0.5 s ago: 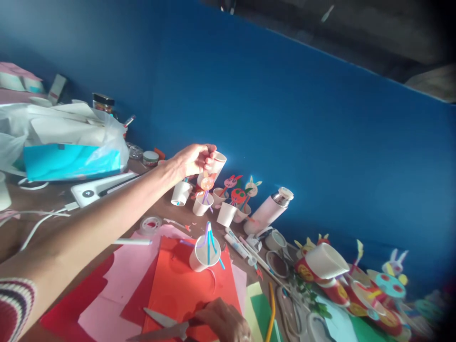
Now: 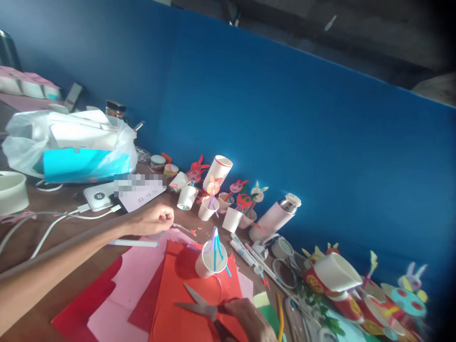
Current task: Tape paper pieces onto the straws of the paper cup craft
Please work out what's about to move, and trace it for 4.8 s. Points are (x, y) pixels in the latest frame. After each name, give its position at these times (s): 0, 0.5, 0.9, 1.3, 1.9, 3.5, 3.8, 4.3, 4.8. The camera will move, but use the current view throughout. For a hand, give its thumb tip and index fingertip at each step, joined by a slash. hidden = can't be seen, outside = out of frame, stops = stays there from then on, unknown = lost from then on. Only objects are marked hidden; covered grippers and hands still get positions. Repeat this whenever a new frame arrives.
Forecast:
scissors with dark handles: hidden (211, 308) (211, 312) (214, 282) stops
roll of clear tape: (160, 227) (161, 227) (162, 226) (171, 213) hidden (232, 220) (233, 220) (232, 218) (233, 216)
left hand: (170, 226)/(168, 229) (157, 239)/(157, 237) (162, 235)/(157, 234) (180, 212)/(166, 221) unknown

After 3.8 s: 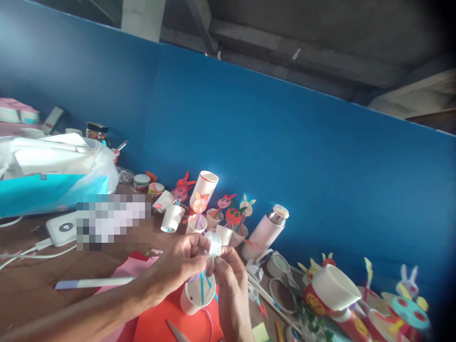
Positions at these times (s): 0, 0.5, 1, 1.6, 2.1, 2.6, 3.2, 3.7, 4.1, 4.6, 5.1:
left hand: (217, 259)/(213, 254) (212, 257)/(216, 249) (209, 254)/(212, 245) (202, 255)/(205, 251) (212, 255)/(212, 252) (211, 259)/(215, 249) (211, 255)/(211, 253) (206, 260)/(209, 251) (211, 255)/(208, 252) (205, 258)/(207, 252) (203, 260)/(210, 249)
right hand: (217, 257)/(214, 260) (212, 259)/(210, 256) (211, 258)/(211, 252) (208, 264)/(210, 253) stops

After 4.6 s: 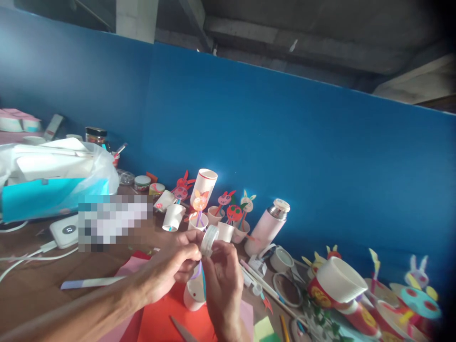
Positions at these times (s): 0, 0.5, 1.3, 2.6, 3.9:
roll of clear tape: (209, 238) (207, 239) (212, 234) (206, 234) (207, 251)
left hand: (203, 254)/(206, 248) (201, 256)/(209, 245) (208, 249)/(214, 242) (209, 246)/(209, 247) (215, 255)/(218, 243)
right hand: (208, 260)/(210, 250) (207, 261)/(209, 250) (221, 251)/(218, 244) (222, 256)/(217, 264) (229, 245)/(224, 252)

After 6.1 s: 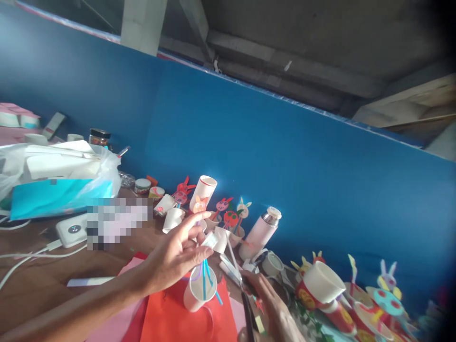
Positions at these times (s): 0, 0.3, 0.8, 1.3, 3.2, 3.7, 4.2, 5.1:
scissors with dark handles: hidden (230, 271) (231, 270) (230, 271) (216, 282) (215, 294) (201, 302) (193, 305)
roll of clear tape: (208, 241) (208, 245) (208, 248) (208, 249) hidden hidden (152, 247) (152, 247)
left hand: (213, 244)/(210, 215) (214, 251)/(210, 214) (216, 254)/(213, 217) (215, 255)/(213, 217) (168, 235)/(171, 232) (173, 248)/(172, 243) (178, 239)/(168, 248) (183, 257)/(178, 260)

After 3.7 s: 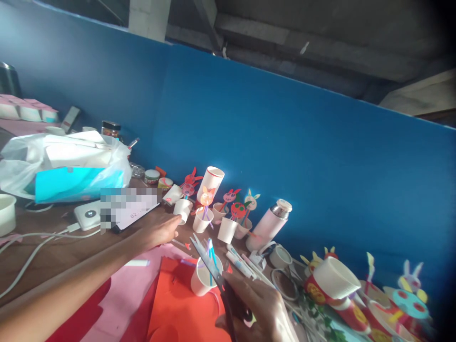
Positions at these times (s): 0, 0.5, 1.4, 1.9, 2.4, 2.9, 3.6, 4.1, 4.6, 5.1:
scissors with dark handles: (220, 281) (207, 287) (200, 290) (182, 292) (163, 295) (143, 297) stops
small red paper piece: (188, 245) hidden hidden hidden (170, 239) (195, 248) (212, 230) (221, 228) (218, 222) (212, 226)
left hand: (180, 235)/(179, 231) (184, 227)/(176, 235) (190, 244)/(185, 247) (194, 230)/(189, 238) (194, 225)/(192, 229) (213, 224)/(217, 227) (210, 204)/(211, 209) (210, 206)/(210, 211) (212, 216)/(211, 219) (215, 220)/(215, 223)
right hand: (215, 329)/(222, 277) (204, 330)/(211, 288) (200, 331)/(207, 301) unknown

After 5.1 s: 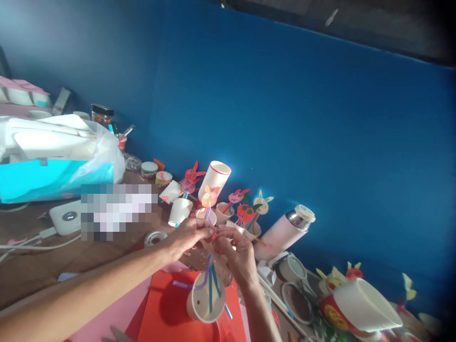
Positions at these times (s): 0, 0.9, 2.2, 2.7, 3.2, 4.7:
right hand: (222, 238)/(217, 240) (224, 235)/(220, 237) (229, 236)/(224, 232) (227, 237)/(224, 230) (226, 240)/(223, 229) (231, 234)/(226, 241)

